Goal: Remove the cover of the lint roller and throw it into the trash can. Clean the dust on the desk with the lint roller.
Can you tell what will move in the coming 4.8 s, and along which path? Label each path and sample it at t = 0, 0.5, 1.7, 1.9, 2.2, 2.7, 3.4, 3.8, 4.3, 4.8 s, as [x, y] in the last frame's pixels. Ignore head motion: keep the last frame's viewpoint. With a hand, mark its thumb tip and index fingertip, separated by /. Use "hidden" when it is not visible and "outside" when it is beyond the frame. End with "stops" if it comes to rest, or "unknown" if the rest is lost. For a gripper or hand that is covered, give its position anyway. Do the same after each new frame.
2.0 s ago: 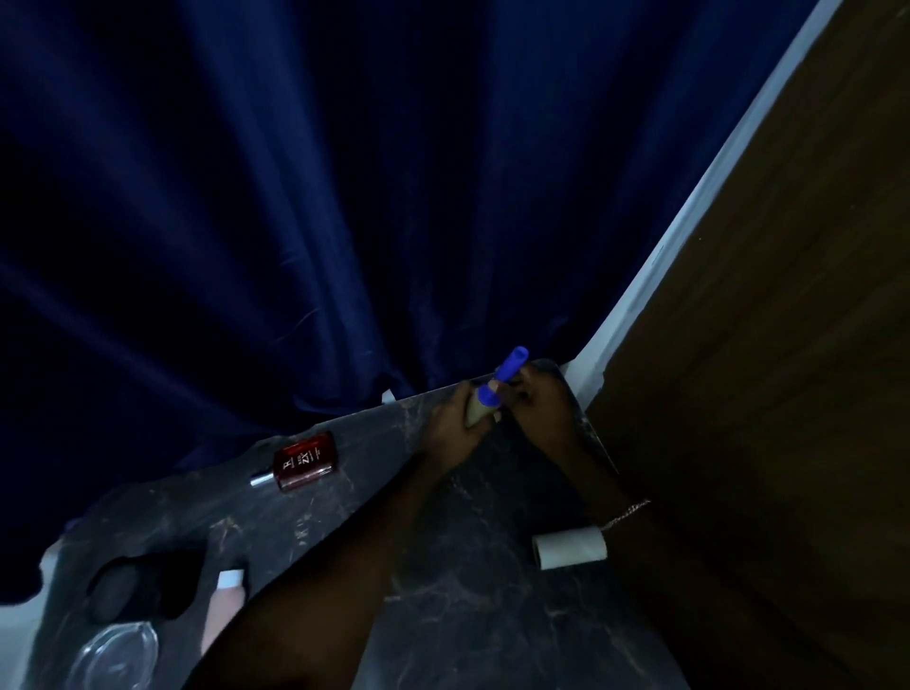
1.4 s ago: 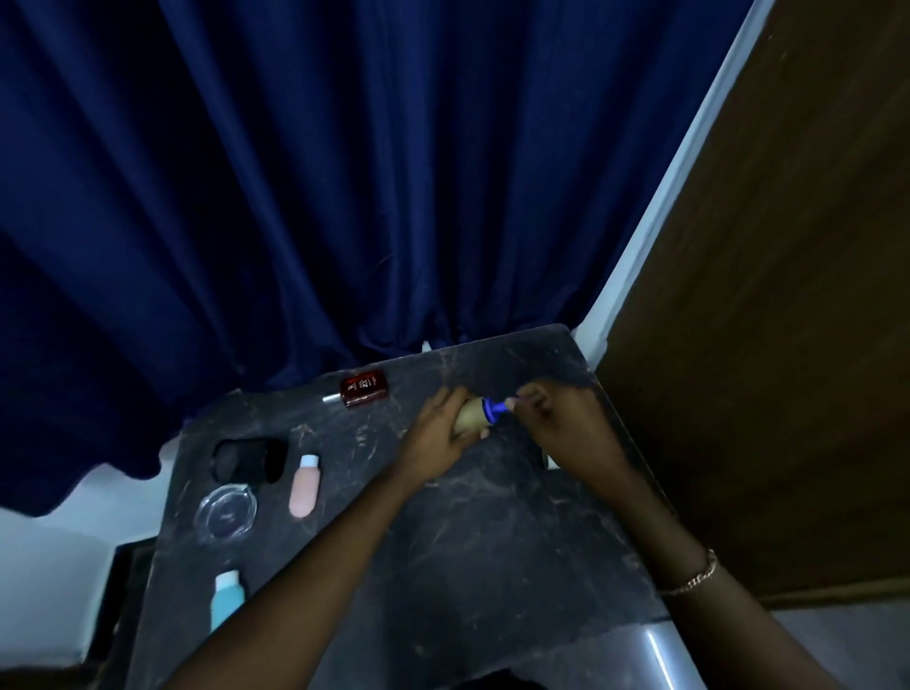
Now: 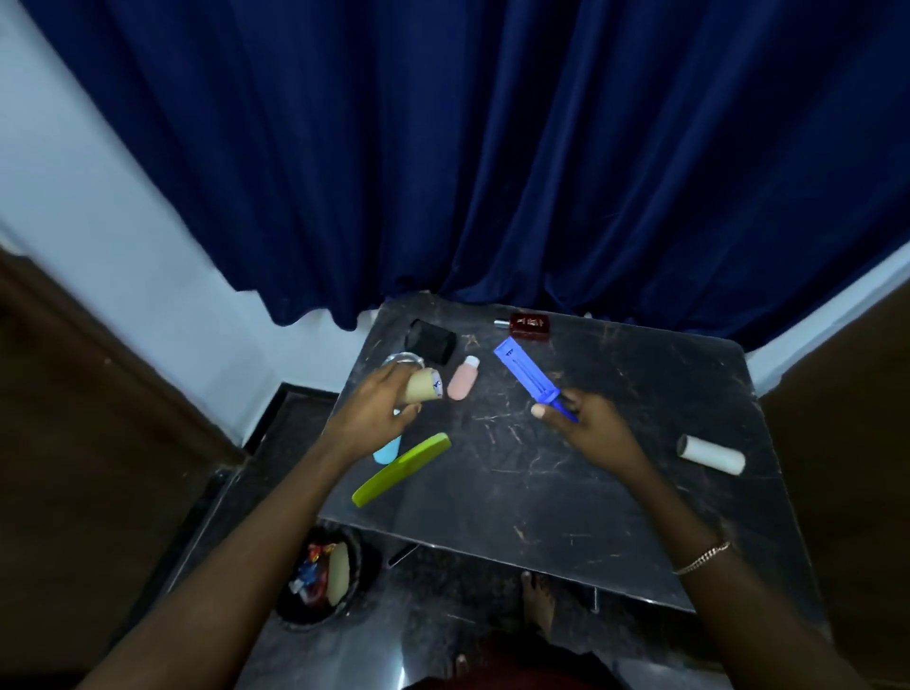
blue lint roller handle: [543, 391] [385, 451] [355, 569] [343, 571] [325, 578] [339, 552] [545, 485] [696, 477] [766, 484] [771, 489]
tan cardboard roller sleeve: [419, 386] [282, 478] [314, 570] [302, 581] [302, 581] [302, 581] [302, 581] hidden hidden hidden
left hand: [414, 407]/[419, 370] [273, 509]/[257, 478] [296, 581]/[267, 584] [284, 591]/[252, 584] [264, 598]/[224, 579] [276, 570]/[241, 530] [495, 476]/[477, 419] [638, 466]/[636, 414] [712, 469]/[715, 427] [703, 452]/[710, 427]
right hand: [533, 409]/[542, 412] [369, 456]/[380, 466] [346, 574]/[357, 582] [333, 577]/[348, 584] [315, 587]/[332, 594] [325, 561]/[333, 571] [528, 480]/[532, 501] [686, 465]/[683, 501] [755, 473]/[742, 501] [757, 481]/[748, 499]

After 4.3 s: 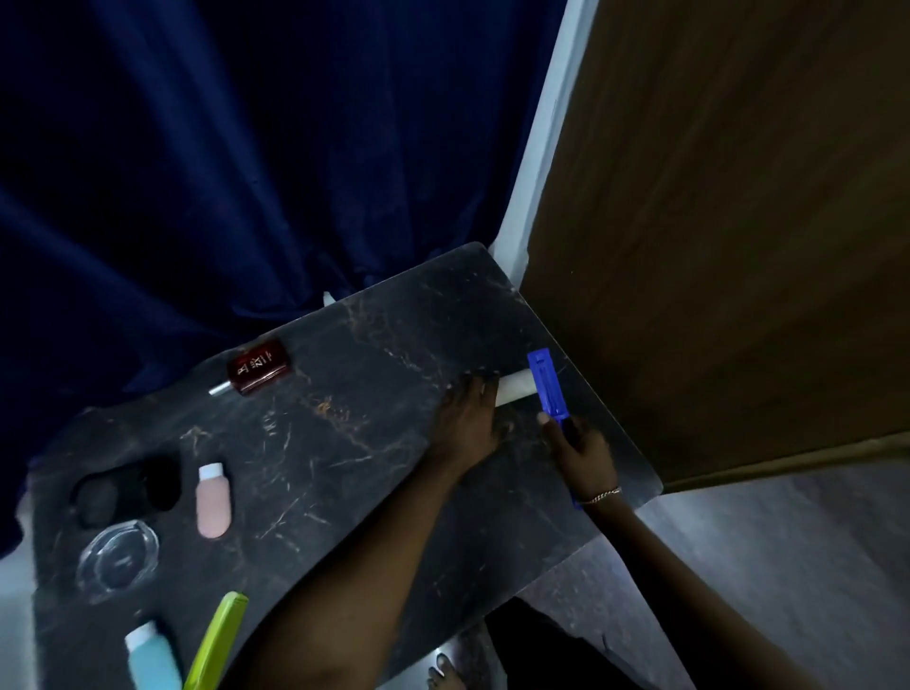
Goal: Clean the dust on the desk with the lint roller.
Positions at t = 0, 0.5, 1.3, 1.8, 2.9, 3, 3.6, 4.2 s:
blue lint roller handle: [557, 417] [564, 413] [486, 533] [417, 594] [555, 383] [552, 381] [394, 537] [358, 590]
white lint roll: [515, 387] [503, 388] [386, 503] [376, 574] [538, 354] [535, 351] [361, 513] [322, 573]
left hand: [511, 422]/[493, 372] [497, 403]/[491, 369] [346, 545]/[367, 491] [322, 635]/[353, 574] [384, 511]/[332, 453] [379, 514]/[328, 456] [298, 547]/[253, 493] [234, 588]/[195, 539]
right hand: [543, 415]/[549, 441] [550, 413]/[552, 433] [482, 560]/[490, 527] [401, 635]/[419, 589] [563, 401]/[565, 403] [560, 398]/[567, 398] [406, 543]/[409, 523] [373, 596]/[375, 560]

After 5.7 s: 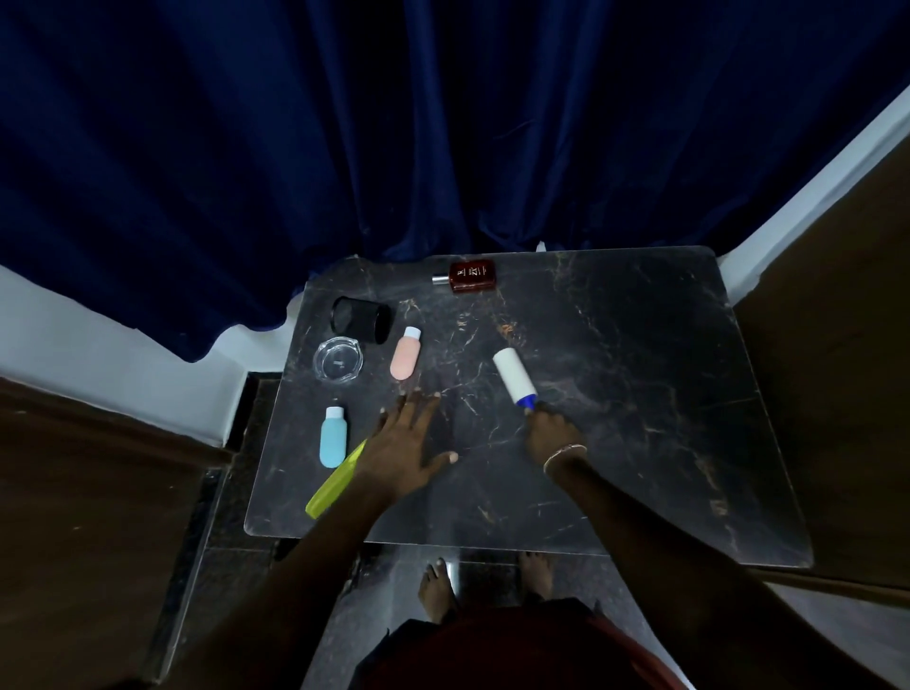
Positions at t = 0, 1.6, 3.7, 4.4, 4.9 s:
blue lint roller handle: [528, 403] [515, 406] [491, 412] [537, 395] [569, 383]
white lint roll: [513, 374] [501, 378] [473, 386] [522, 368] [557, 355]
left hand: [456, 452]/[433, 391] [456, 514]/[443, 442] [456, 515]/[443, 441] unknown
right hand: [537, 411]/[543, 413] [522, 415]/[533, 417] [499, 418]/[509, 420] unknown

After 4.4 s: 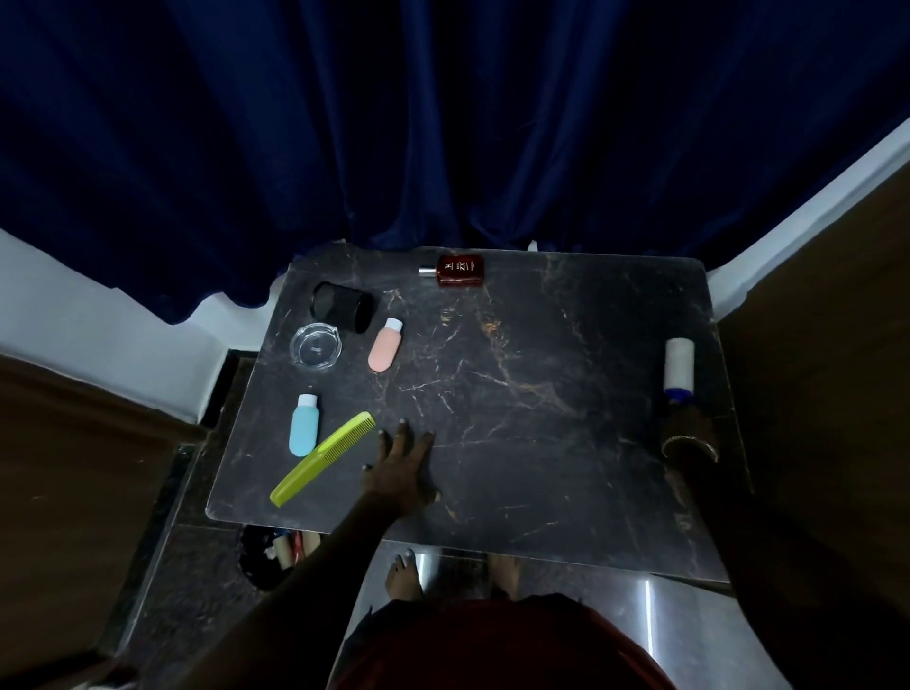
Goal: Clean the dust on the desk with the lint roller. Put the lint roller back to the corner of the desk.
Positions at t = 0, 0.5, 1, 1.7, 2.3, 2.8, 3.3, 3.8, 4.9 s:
blue lint roller handle: [512, 398] [546, 389] [443, 431] [472, 398] [587, 312] [654, 267] [666, 256] stops
white lint roll: [501, 370] [536, 359] [430, 402] [455, 388] [563, 333] [631, 289] [648, 278] stops

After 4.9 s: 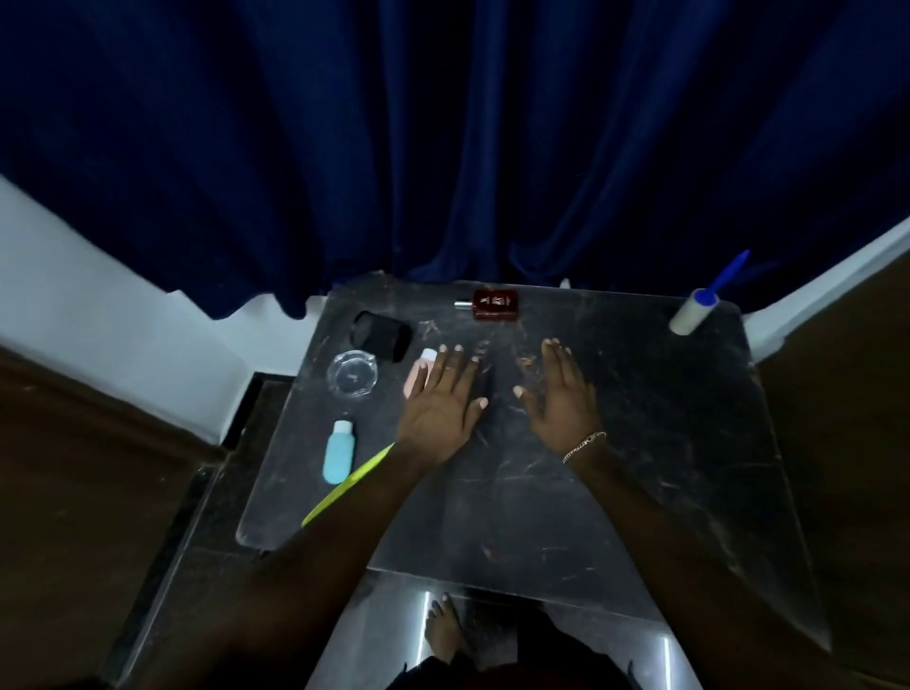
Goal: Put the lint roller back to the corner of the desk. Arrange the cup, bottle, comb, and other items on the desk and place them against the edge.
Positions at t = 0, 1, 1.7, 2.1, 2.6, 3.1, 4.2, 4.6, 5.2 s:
black cup: [381, 336] [381, 336] [375, 307] [348, 299] stops
clear glass dish: [353, 373] [353, 373] [353, 373] [353, 373] [353, 373] [353, 373] [348, 370] [337, 363] [338, 364]
left hand: [479, 398]/[468, 358] [362, 370]/[335, 345] [347, 329]/[317, 313] [350, 314]/[326, 283] [348, 318]/[325, 293] [347, 321]/[324, 298] [324, 382]/[329, 381] [314, 375]/[319, 372] [310, 371]/[306, 377]
right hand: [519, 388]/[549, 346] [377, 346]/[393, 307] [368, 329]/[386, 283] [348, 326]/[358, 287] [347, 329]/[357, 288] [351, 328]/[359, 298] [363, 375]/[366, 372] [353, 370]/[352, 364] [349, 373]/[364, 360]

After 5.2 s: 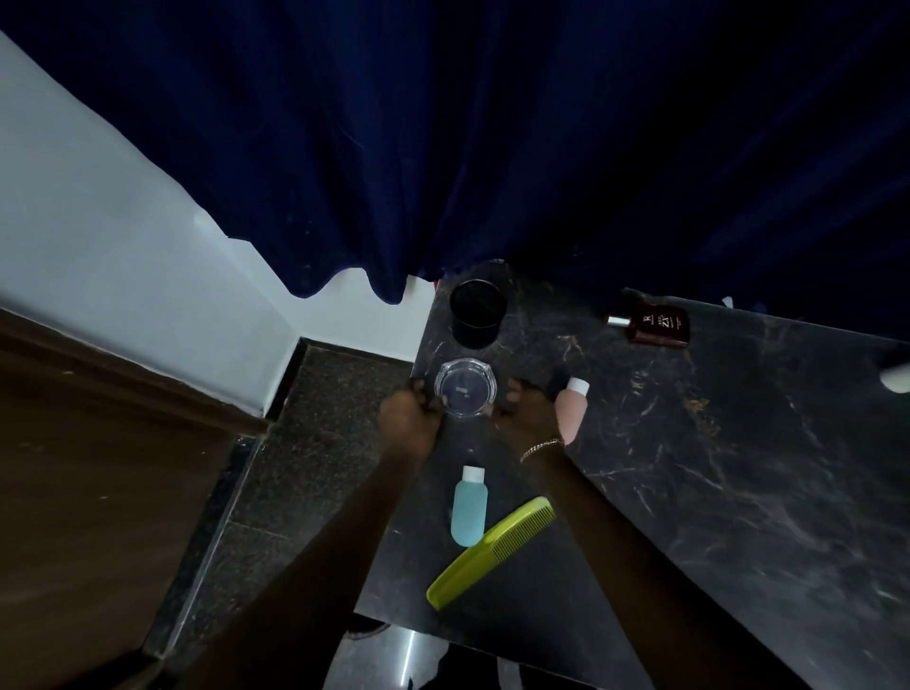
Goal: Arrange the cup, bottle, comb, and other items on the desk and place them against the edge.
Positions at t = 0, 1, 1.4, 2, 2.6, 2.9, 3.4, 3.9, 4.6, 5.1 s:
light blue bottle: [469, 508] [472, 512] [462, 481] [443, 456] stops
pink bottle: [570, 410] [570, 410] [570, 410] [570, 410] [570, 410] [570, 410] [566, 418] [564, 389] [542, 393] [543, 405]
left hand: [437, 398]/[427, 402] [468, 499]/[462, 507] [439, 484]/[452, 474] [420, 449]/[435, 446] [405, 441]/[426, 454] [450, 505]/[461, 516] [542, 441]/[550, 450] [553, 406]/[553, 394] [529, 407]/[525, 386] [532, 419]/[530, 393]
right hand: [488, 407]/[502, 388] [485, 506]/[484, 486] [464, 502]/[466, 467] [444, 467]/[445, 446] [455, 479]/[466, 447] [517, 449]/[529, 425] [554, 416]/[578, 407] [557, 405]/[563, 383] [559, 411]/[541, 386] [556, 425]/[542, 391]

